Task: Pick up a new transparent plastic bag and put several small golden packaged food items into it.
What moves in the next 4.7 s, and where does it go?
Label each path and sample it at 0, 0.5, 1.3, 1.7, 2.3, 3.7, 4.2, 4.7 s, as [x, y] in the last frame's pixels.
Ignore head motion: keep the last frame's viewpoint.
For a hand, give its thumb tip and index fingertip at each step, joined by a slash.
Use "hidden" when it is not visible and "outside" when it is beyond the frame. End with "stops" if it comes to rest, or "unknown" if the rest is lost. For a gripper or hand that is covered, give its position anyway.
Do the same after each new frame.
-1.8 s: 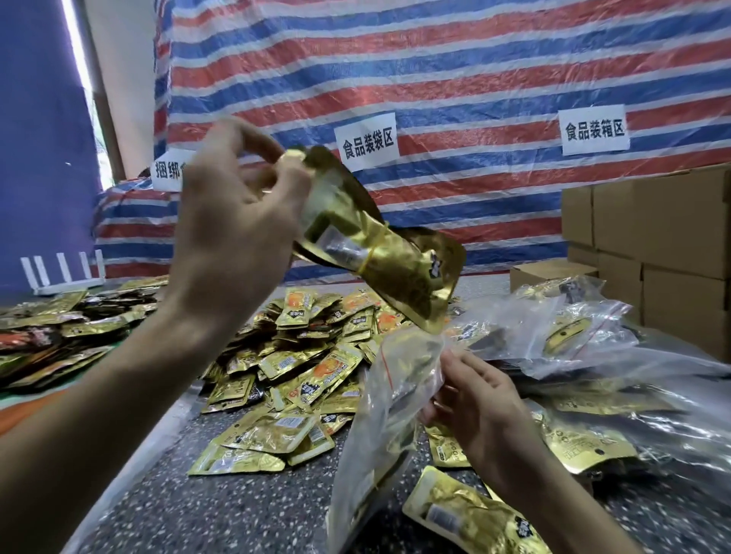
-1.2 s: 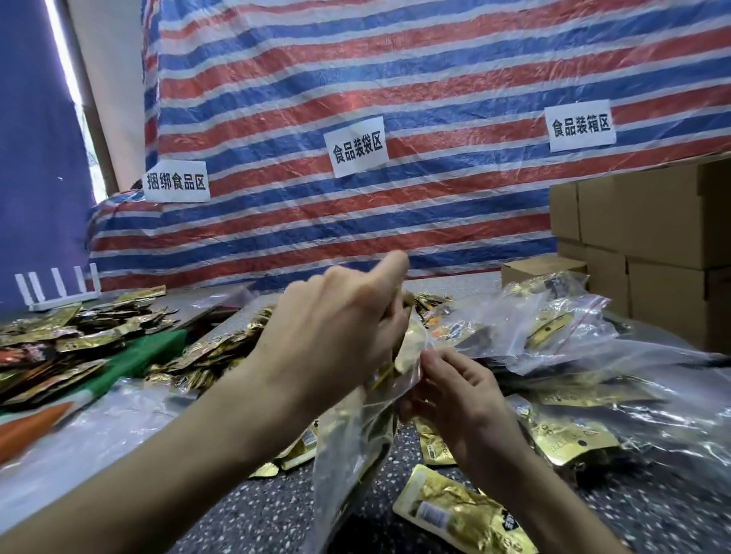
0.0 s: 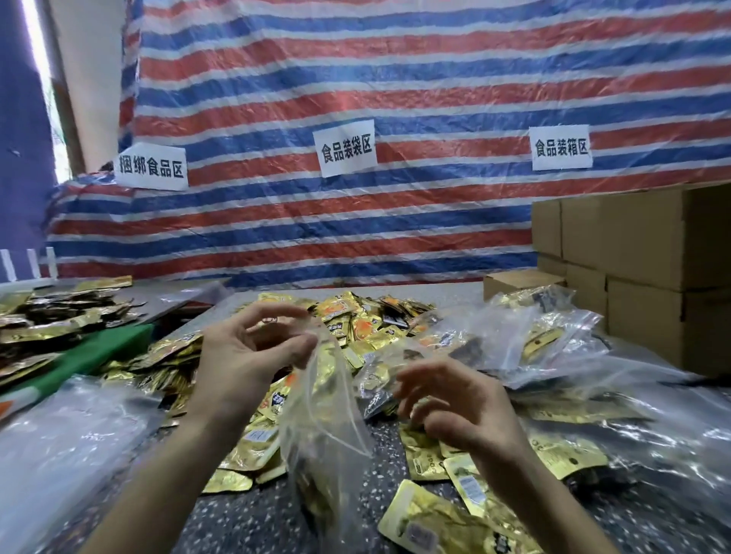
transparent zip bag: [326, 440] [329, 428] [331, 428] [322, 472] [282, 466] [287, 448] [298, 469] [299, 454]
bundle of golden food packets: [314, 491] [320, 469] [321, 489] [264, 533] [277, 532] [263, 524] [279, 522] [302, 500]
left hand: [316, 347]/[314, 316] [289, 362]/[296, 350] [270, 368]/[267, 362] [293, 365]/[288, 374] [287, 353]/[288, 361] [239, 335]/[245, 340] [307, 360]/[297, 379] [286, 356]/[286, 373]
right hand: [417, 418]/[395, 382] [379, 407]/[382, 410] [422, 372]/[413, 370] [283, 371]/[293, 372] [284, 366]/[294, 375] [403, 403]/[401, 400] [278, 371]/[287, 356] [292, 370]/[301, 375]

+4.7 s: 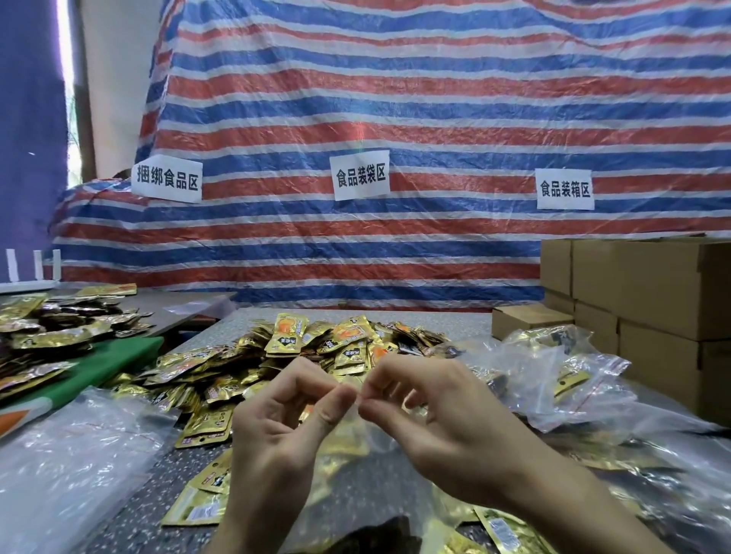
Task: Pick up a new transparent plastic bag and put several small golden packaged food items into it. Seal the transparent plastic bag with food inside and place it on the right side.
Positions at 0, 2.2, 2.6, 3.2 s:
transparent zip bag: [365, 491] [371, 451] [352, 448] [348, 449]
bundle of golden food packets: [371, 540] [377, 506] [352, 501] [345, 526]
left hand: [354, 390]/[346, 405] [316, 380]/[311, 377] [305, 379]/[314, 386] [321, 375]/[322, 377]
right hand: [357, 404]/[362, 409] [450, 488]/[472, 486] [403, 490]/[405, 487] [356, 515]/[343, 490]

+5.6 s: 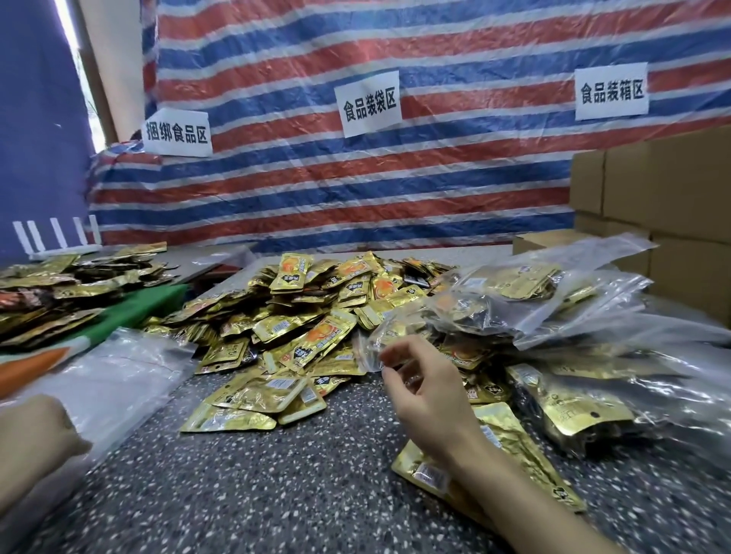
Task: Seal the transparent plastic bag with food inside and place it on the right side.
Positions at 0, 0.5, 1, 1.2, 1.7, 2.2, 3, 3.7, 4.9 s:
transparent zip bag: [97, 406] [66, 430] [215, 335] [337, 364] [356, 399] [349, 385] [320, 435] [360, 411] [340, 426]
bundle of gold and orange food packets: hidden hidden hidden hidden hidden hidden hidden [307, 384] [285, 316]
right hand: [379, 368]/[378, 363] [380, 369]/[376, 363] [375, 342]/[370, 350] [403, 319]/[385, 356] [394, 389]/[396, 398] [403, 391]/[400, 405] [396, 371]/[425, 378] [403, 357]/[406, 377] [386, 356]/[388, 385]

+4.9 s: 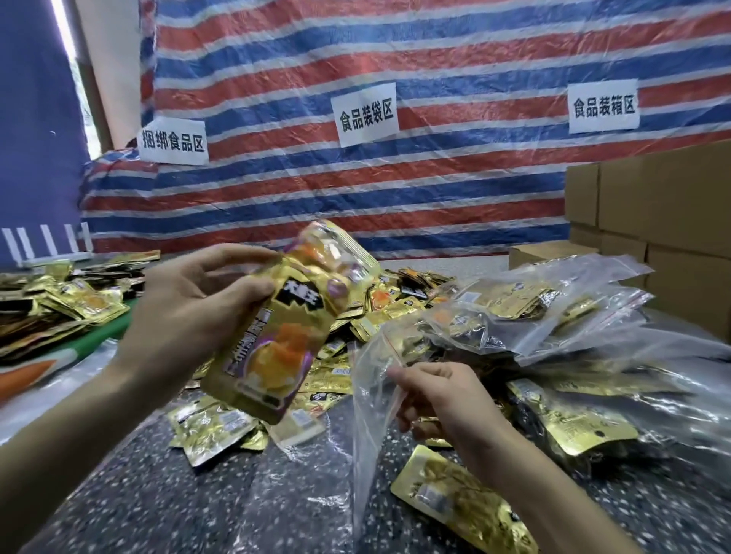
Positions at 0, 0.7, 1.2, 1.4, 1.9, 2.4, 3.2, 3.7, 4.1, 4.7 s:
transparent zip bag: [337, 451] [357, 472] [355, 473] [362, 475] [362, 487] [373, 452] [390, 419] [395, 428] [377, 414] [349, 396]
bundle of gold and orange food packets: [280, 331] [316, 401] [301, 397] [289, 393] [305, 402] [363, 422] [377, 430] [379, 445] [387, 461] [352, 454]
left hand: [269, 282]/[279, 262] [320, 409]/[341, 353] [296, 395]/[315, 347] [289, 375]/[306, 356] [323, 388]/[325, 370] [362, 376]/[374, 340] [383, 352]/[365, 374] [372, 390]/[369, 407] [375, 360]/[342, 362] [305, 308]/[296, 296]
right hand: [385, 373]/[386, 403] [404, 369]/[407, 396] [391, 372]/[401, 405] [391, 371]/[399, 406] [362, 386]/[381, 430] [392, 353]/[410, 388] [422, 335]/[431, 372] [419, 345]/[425, 380] [419, 336]/[429, 374] [420, 328]/[386, 340]

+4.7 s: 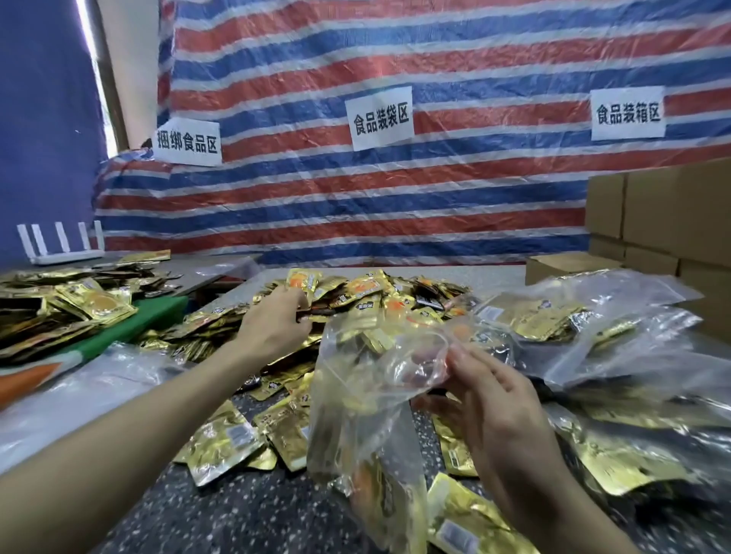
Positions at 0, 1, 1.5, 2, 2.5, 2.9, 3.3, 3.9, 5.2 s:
transparent zip bag: [371, 423] [375, 390] [367, 422] [359, 445] [374, 465] [384, 456] [394, 469] [407, 444] [373, 412]
bundle of gold and orange food packets: [375, 491] [359, 439] [365, 477] [365, 503] [374, 507] [379, 501] [389, 515] [405, 521] [340, 461]
bundle of golden food packets with barcode: [299, 286] [302, 283] [283, 303] [303, 249] hidden hidden hidden hidden [330, 482]
left hand: [318, 316]/[309, 303] [292, 334]/[312, 301] [252, 288]/[258, 274] [232, 203]/[253, 187] [331, 269]/[361, 275] [356, 285]/[387, 299] [369, 304]/[397, 311] [412, 345]/[395, 381] [352, 307]/[365, 308]
right hand: [454, 348]/[412, 359] [449, 361]/[412, 372] [439, 360]/[404, 369] [423, 354]/[394, 379] [440, 351]/[412, 384] [454, 334]/[421, 367] [439, 350]/[409, 382] [463, 338]/[426, 355] [448, 355]/[443, 346]

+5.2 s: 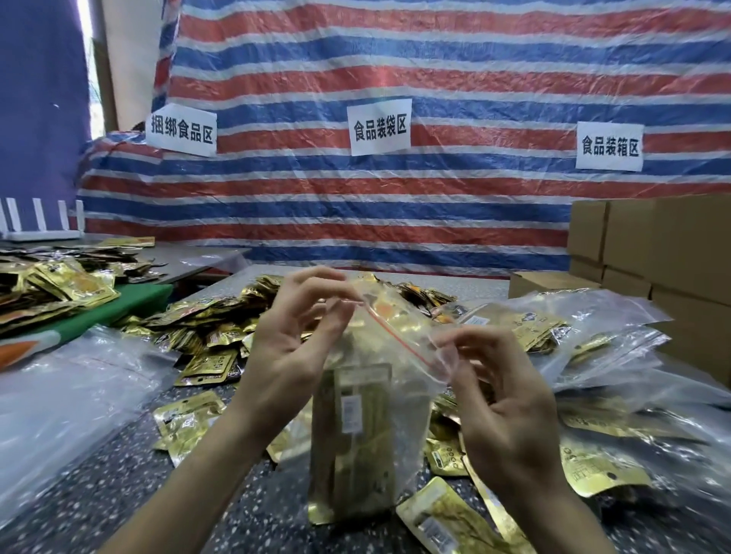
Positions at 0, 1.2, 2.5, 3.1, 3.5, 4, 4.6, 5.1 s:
transparent zip bag: [365, 406] [375, 397] [316, 430] [320, 430] [323, 433] [320, 439] [326, 427] [316, 436]
bundle of gold and orange food packets: [331, 451] [335, 435] [280, 462] [281, 466] [279, 471] [276, 479] [263, 474] [253, 480]
bundle of golden food packets with barcode: [363, 440] [370, 438] [324, 460] [325, 460] [326, 464] [322, 473] [312, 482] [302, 485]
left hand: [352, 304]/[365, 305] [288, 295]/[301, 299] [301, 305]/[304, 315] [311, 297]/[321, 314] [328, 316]/[333, 320] [326, 321]/[330, 324] [315, 300]/[318, 303] [300, 292]/[315, 303]
right hand: [440, 355]/[437, 346] [479, 331]/[487, 318] [303, 323]/[309, 325] [320, 305]/[326, 320] [311, 315]/[311, 305] [328, 306]/[330, 316] [321, 306]/[327, 310] [297, 308]/[318, 320]

